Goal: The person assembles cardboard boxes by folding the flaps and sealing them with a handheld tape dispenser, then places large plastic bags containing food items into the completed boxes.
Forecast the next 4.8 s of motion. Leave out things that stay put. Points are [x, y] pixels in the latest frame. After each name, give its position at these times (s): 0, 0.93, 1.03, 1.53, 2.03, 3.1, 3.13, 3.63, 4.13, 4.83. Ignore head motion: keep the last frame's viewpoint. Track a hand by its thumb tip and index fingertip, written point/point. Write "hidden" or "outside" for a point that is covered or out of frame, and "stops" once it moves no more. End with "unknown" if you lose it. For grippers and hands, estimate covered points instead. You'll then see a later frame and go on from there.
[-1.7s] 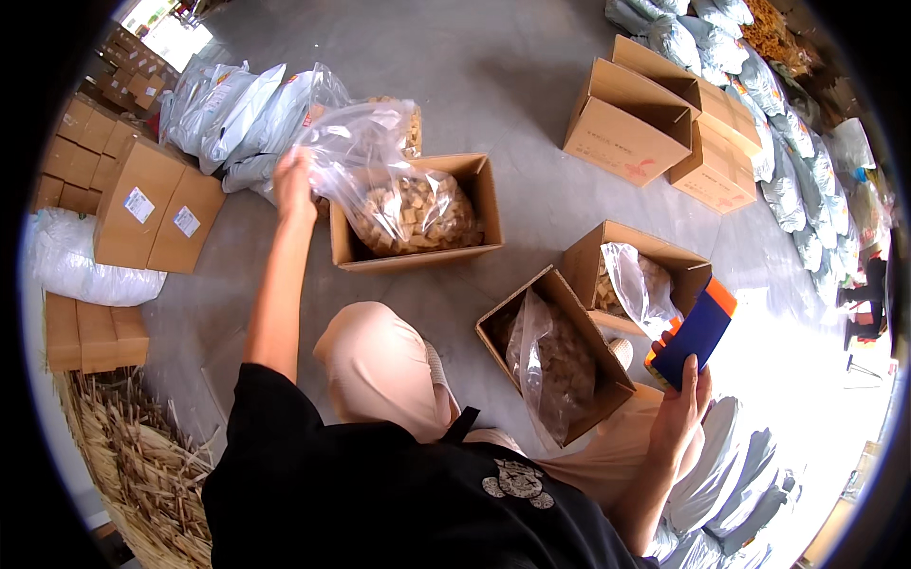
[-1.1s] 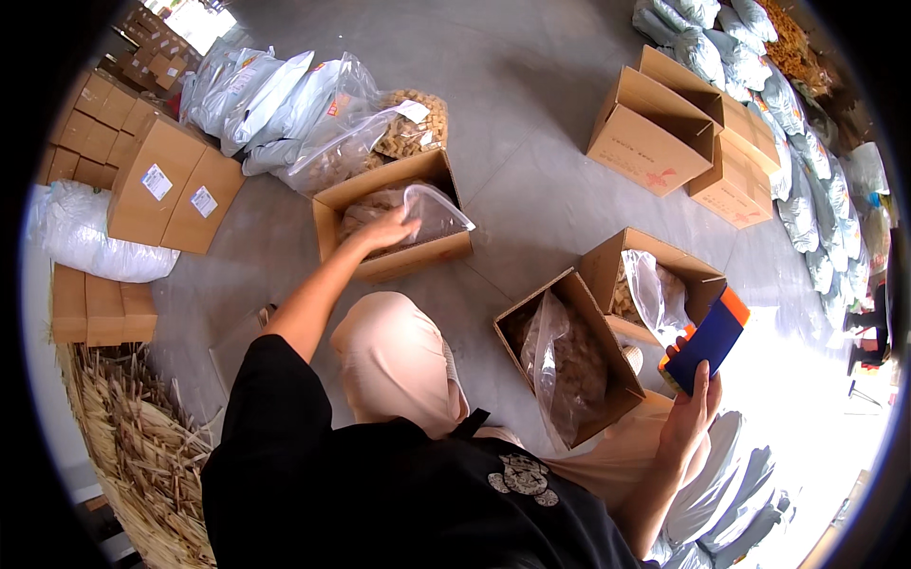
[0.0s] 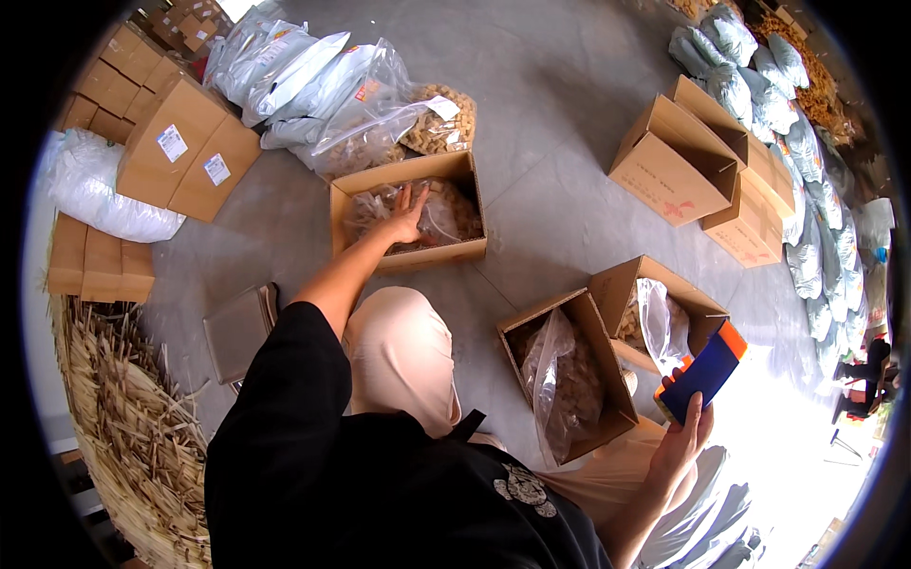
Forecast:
blue and orange tape dispenser: [703, 371] [703, 368] [703, 370] [702, 367] [742, 345] [719, 108] [719, 108] [663, 117] [569, 151] [792, 328]
clear bag of food cubes: [362, 142] [362, 142] [362, 142] [362, 142] [362, 142] [362, 142] [362, 142] [362, 142] [362, 142] [387, 135]
cardboard box: [673, 162] [673, 162] [673, 162] [673, 162] [673, 162] [666, 161] [665, 161] [638, 181] [572, 237] [572, 229]
cardboard box: [713, 117] [713, 117] [713, 117] [713, 117] [713, 117] [688, 105] [687, 104] [680, 126] [574, 141] [582, 140]
left hand: [431, 247]/[426, 186] [379, 141]/[368, 115] [368, 145]/[356, 108] [400, 153]/[395, 156] [449, 195]/[442, 146] [410, 191]/[422, 184] [410, 191]/[422, 184] [418, 189]/[428, 183] [448, 179]/[444, 159] [355, 131]/[360, 139]
right hand: [704, 394]/[696, 378] [699, 391]/[696, 373] [698, 391]/[695, 373] [694, 391]/[691, 374] [709, 377]/[712, 355] [700, 130]/[717, 120] [699, 130]/[716, 120] [661, 149]/[680, 120] [578, 186]/[587, 148] [745, 341]/[772, 333]

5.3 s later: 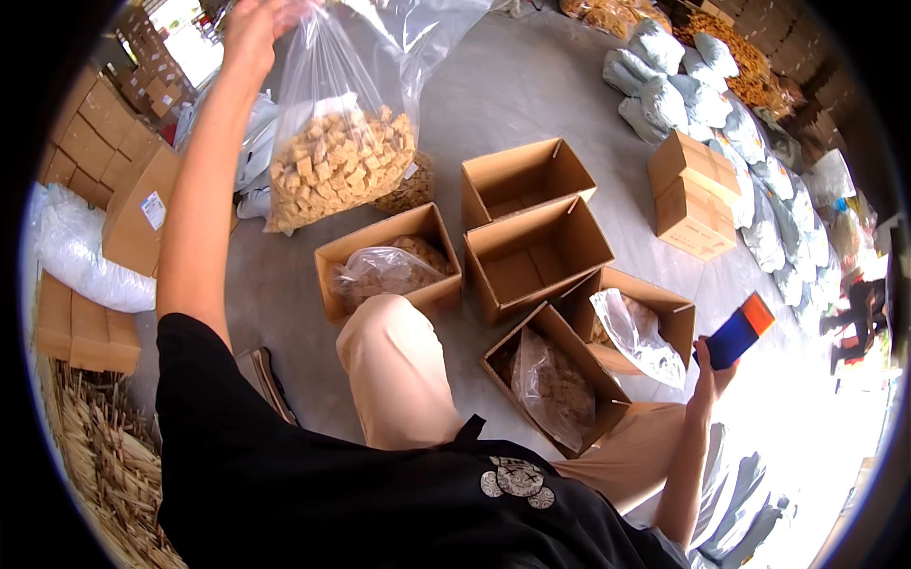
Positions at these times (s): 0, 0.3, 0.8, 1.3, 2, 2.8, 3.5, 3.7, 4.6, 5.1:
blue and orange tape dispenser: [737, 331] [739, 338] [738, 342] [748, 348] [733, 337] [715, 329] [721, 335] [722, 334] [719, 331] [713, 335]
clear bag of food cubes: [342, 149] [473, 136] [615, 206] [563, 224] [523, 251] [527, 258] [530, 255] [531, 257] [541, 257] [522, 263]
left hand: outside outside [585, 31]/[602, 48] [483, 81]/[492, 89] [498, 172]/[497, 158] [520, 272]/[521, 240] [494, 254]/[497, 224] [483, 249]/[487, 244] [526, 311]/[509, 291] [487, 306]/[482, 284]
right hand: [705, 344]/[721, 339] [702, 347]/[725, 344] [706, 353]/[732, 353] [710, 355]/[734, 355] [697, 349]/[721, 345] [685, 346]/[710, 337] [689, 350]/[719, 343] [689, 350]/[718, 340] [689, 348]/[719, 335] [685, 351]/[716, 343]

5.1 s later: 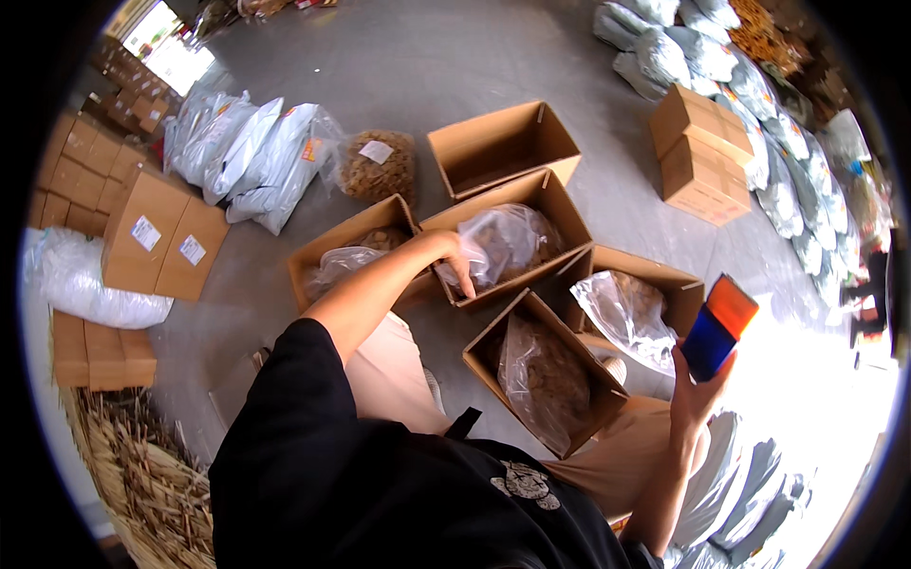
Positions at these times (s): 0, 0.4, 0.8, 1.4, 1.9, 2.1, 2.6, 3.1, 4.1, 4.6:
blue and orange tape dispenser: [717, 327] [706, 325] [718, 328] [716, 331] [702, 340] [706, 340] [714, 349] [720, 355] [697, 346] [725, 364]
labelled clear bag of food cubes: [376, 165] [376, 165] [376, 165] [380, 171] [368, 133] [388, 83] [512, 105] [529, 135] [528, 154] [513, 165]
left hand: [466, 295]/[462, 270] [368, 156]/[370, 150] [352, 175]/[331, 164] [348, 190]/[347, 196] [348, 98]/[352, 92] [359, 44]/[366, 36] [491, 11]/[499, 6] [507, 85]/[509, 75] [527, 164]/[524, 149] [498, 429]/[540, 393]
right hand: [683, 346]/[720, 337] [673, 344]/[710, 330] [688, 348]/[728, 337] [685, 351]/[734, 340] [675, 364]/[725, 349] [676, 362]/[724, 348] [683, 366]/[717, 357] [684, 368]/[721, 361] [665, 366]/[706, 347] [694, 384]/[733, 378]

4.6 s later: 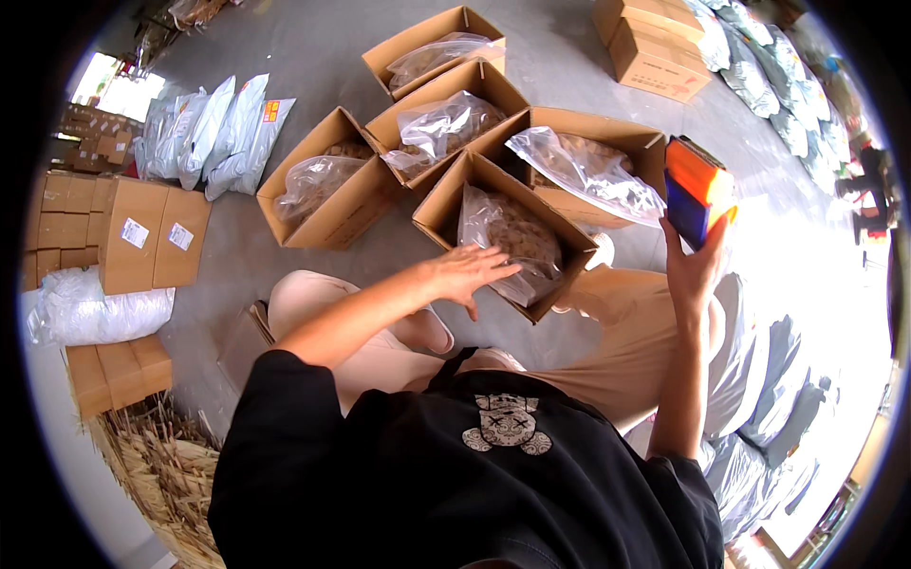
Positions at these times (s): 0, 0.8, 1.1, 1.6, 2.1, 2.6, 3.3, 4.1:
blue and orange tape dispenser: [696, 192] [609, 300] [570, 321] [554, 294] [487, 294] [555, 314] [592, 315] [522, 276]
cardboard box: [505, 235] [482, 288] [477, 285] [478, 296] [480, 295] [480, 292] [491, 289] [490, 283]
clear bag of food cubes: [510, 243] [484, 295] [483, 291] [488, 309] [465, 289] [471, 326] stops
left hand: [477, 310]/[513, 265] [501, 324]/[486, 316] [482, 296]/[478, 291] [466, 297]/[464, 254] [474, 307]/[469, 259] [436, 274]/[409, 242] [494, 312]/[459, 261] [469, 306]/[460, 281]
right hand: [666, 218]/[711, 209] [595, 310]/[593, 307] [559, 322]/[552, 324] [537, 319]/[541, 309] [479, 305]/[485, 310] [547, 322]/[547, 322] [581, 340]/[587, 323] [515, 303]/[520, 283]

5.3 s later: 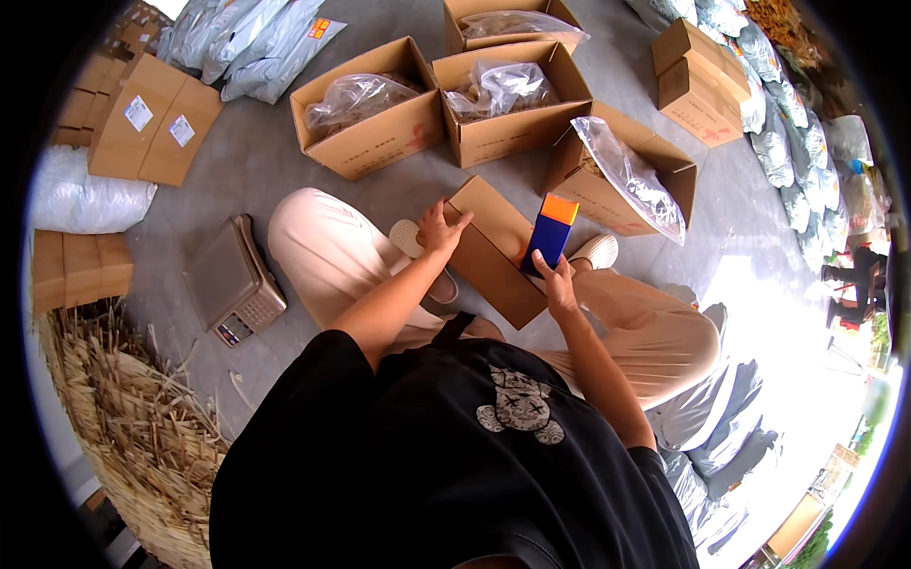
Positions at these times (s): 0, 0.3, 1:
blue and orange tape dispenser: [549, 235] [533, 228] [495, 232]
right hand: [537, 250]/[536, 244] [523, 250]/[530, 243] [493, 245]/[498, 248]

